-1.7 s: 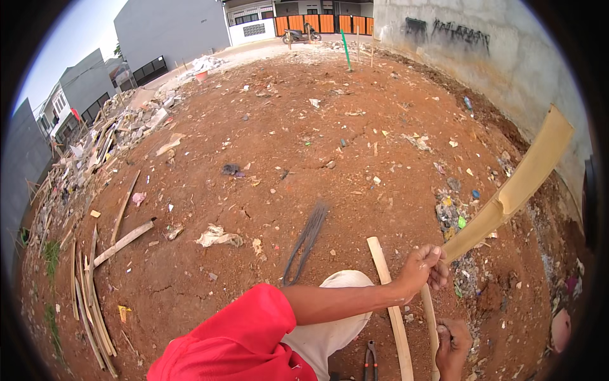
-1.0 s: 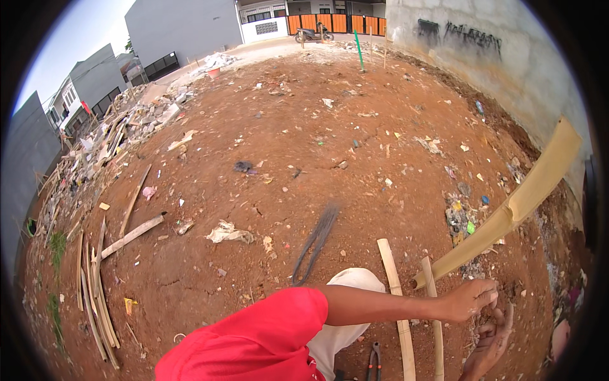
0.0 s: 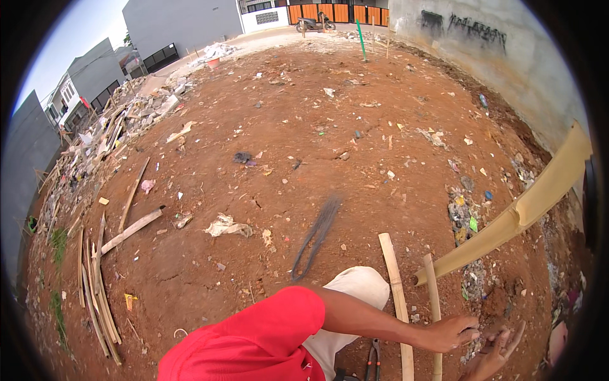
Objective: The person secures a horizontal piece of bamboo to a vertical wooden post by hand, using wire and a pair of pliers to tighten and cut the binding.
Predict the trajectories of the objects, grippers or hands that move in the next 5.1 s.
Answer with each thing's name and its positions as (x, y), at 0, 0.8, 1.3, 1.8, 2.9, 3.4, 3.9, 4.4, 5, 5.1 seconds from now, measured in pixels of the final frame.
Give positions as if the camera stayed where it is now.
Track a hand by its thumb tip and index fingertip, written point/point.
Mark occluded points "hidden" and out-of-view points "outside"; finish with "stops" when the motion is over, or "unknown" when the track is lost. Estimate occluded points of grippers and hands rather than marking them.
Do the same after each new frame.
right hand: (504, 330)/(520, 322) (489, 327)/(498, 317) (492, 332)/(497, 321) (490, 333)/(498, 324) (488, 331)/(495, 323) (486, 332)/(490, 327) (487, 330)/(492, 322) (494, 333)/(494, 324) (490, 336)/(505, 321) (494, 334)/(515, 319)

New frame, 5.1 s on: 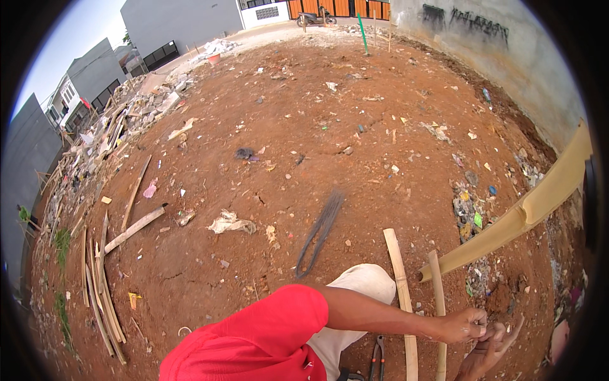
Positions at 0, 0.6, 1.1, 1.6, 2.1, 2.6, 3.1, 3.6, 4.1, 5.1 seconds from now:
left hand: (485, 331)/(480, 333) (486, 331)/(480, 333) (484, 330)/(480, 332) (485, 330)/(481, 333) (485, 331)/(481, 334) (485, 331)/(480, 332) (488, 320)/(483, 323) (464, 215)/(466, 222) (320, 161)/(321, 165) (397, 182)/(392, 188)
right hand: (498, 332)/(519, 317) (495, 329)/(495, 321) (495, 328)/(498, 317) (494, 328)/(501, 318) (493, 330)/(499, 318) (492, 331)/(498, 319) (493, 329)/(496, 312) (444, 319)/(443, 309) (456, 333)/(455, 324) (422, 336)/(416, 335)

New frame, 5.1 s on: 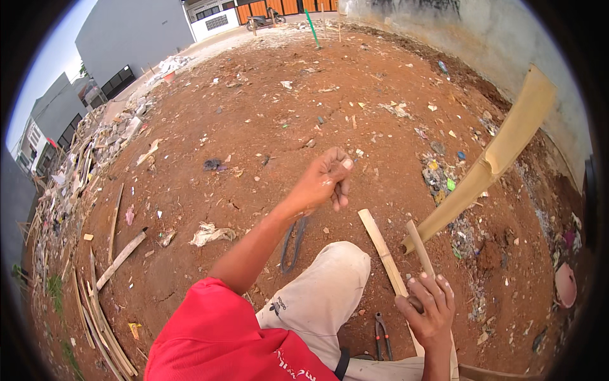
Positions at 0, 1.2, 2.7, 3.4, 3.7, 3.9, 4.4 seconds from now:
thin piece of binding wire: hidden (412, 284) hidden hidden hidden hidden (458, 286)
left hand: (351, 162)/(348, 169) (434, 257)/(427, 261) (331, 110)/(326, 118) (333, 105)/(332, 110) (339, 104)/(340, 108) (367, 116)/(366, 118) (455, 281)/(456, 278)
right hand: (411, 301)/(405, 300) (390, 325)/(389, 315) (424, 296)/(436, 293) (411, 308)/(422, 301) (394, 309)/(406, 315) (407, 311)/(415, 323) (465, 288)/(453, 308)

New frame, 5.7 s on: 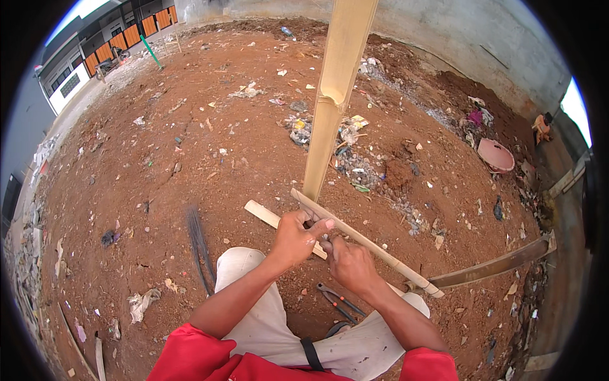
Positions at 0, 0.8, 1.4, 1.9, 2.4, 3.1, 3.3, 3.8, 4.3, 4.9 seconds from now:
thin piece of binding wire: (324, 233) (326, 221) (311, 213) (311, 194) (287, 211) (307, 236) (282, 239) (299, 240) (261, 208) (254, 231)
left hand: (334, 222)/(328, 226) (318, 202)/(318, 208) (240, 156)/(256, 163) (241, 143)/(252, 154) (229, 138)/(248, 155) (242, 177)/(257, 200) (240, 183)/(255, 207) (225, 196)/(244, 220) (187, 210)/(204, 232) (167, 234)/(184, 249)
right hand: (326, 247)/(337, 252) (334, 240)/(334, 230) (366, 265)/(356, 275) (385, 226)/(379, 231) (376, 279)/(375, 280) (402, 277)/(399, 280) (356, 332)/(360, 337) (387, 267)/(389, 269) (359, 200)/(350, 207) (327, 218)/(322, 227)

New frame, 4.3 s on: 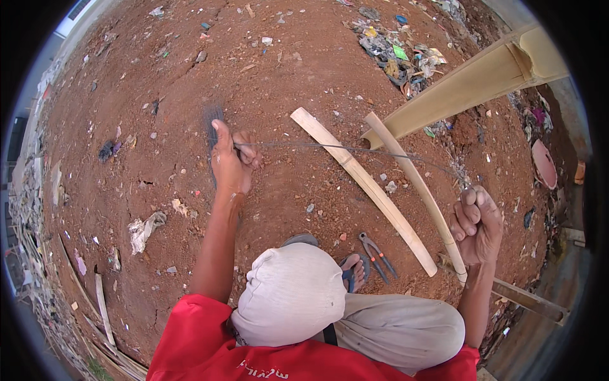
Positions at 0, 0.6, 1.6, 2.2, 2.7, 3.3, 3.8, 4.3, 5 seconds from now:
thin piece of binding wire: (357, 149) (319, 168) hidden hidden hidden (341, 173) (396, 143) (400, 144) (406, 145)
left hand: (213, 121)/(238, 157) (177, 154)/(202, 175) (231, 299)/(230, 309) (264, 300)/(260, 303) (207, 193)/(207, 200) (339, 138)/(343, 153) (351, 130)/(355, 125) (366, 132)/(365, 133) (379, 127)/(366, 139)
right hand: (491, 197)/(483, 205) (420, 178)/(413, 188) (379, 224)/(378, 231) (378, 229)/(378, 235) (378, 223)/(375, 231) (340, 200)/(333, 207) (434, 172)/(436, 166) (422, 130)/(421, 123) (444, 164)/(440, 160)

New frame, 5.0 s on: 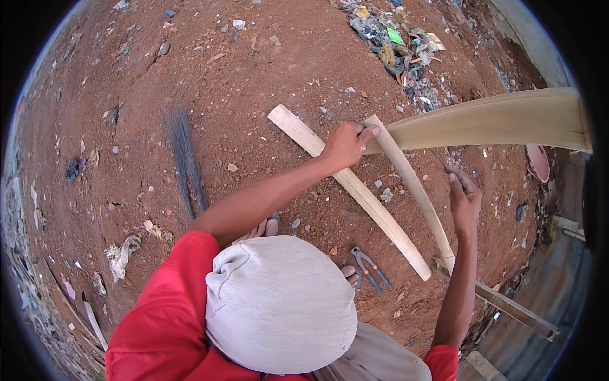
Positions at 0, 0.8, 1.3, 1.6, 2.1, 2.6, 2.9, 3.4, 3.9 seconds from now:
left hand: (378, 131)/(360, 142) (383, 131)/(371, 140) (391, 131)/(377, 144) (393, 131)/(382, 142) (391, 129)/(376, 142) (388, 128)/(382, 133) (391, 134)/(380, 138) (392, 130)/(379, 141) (396, 124)/(385, 144)
right hand: (453, 178)/(448, 172) (420, 200)/(417, 188) (419, 199)/(419, 187) (427, 197)/(435, 178) (427, 189)/(434, 180) (430, 190)/(434, 184) (429, 191)/(432, 186) (429, 187)/(432, 180) (433, 191)/(436, 184)

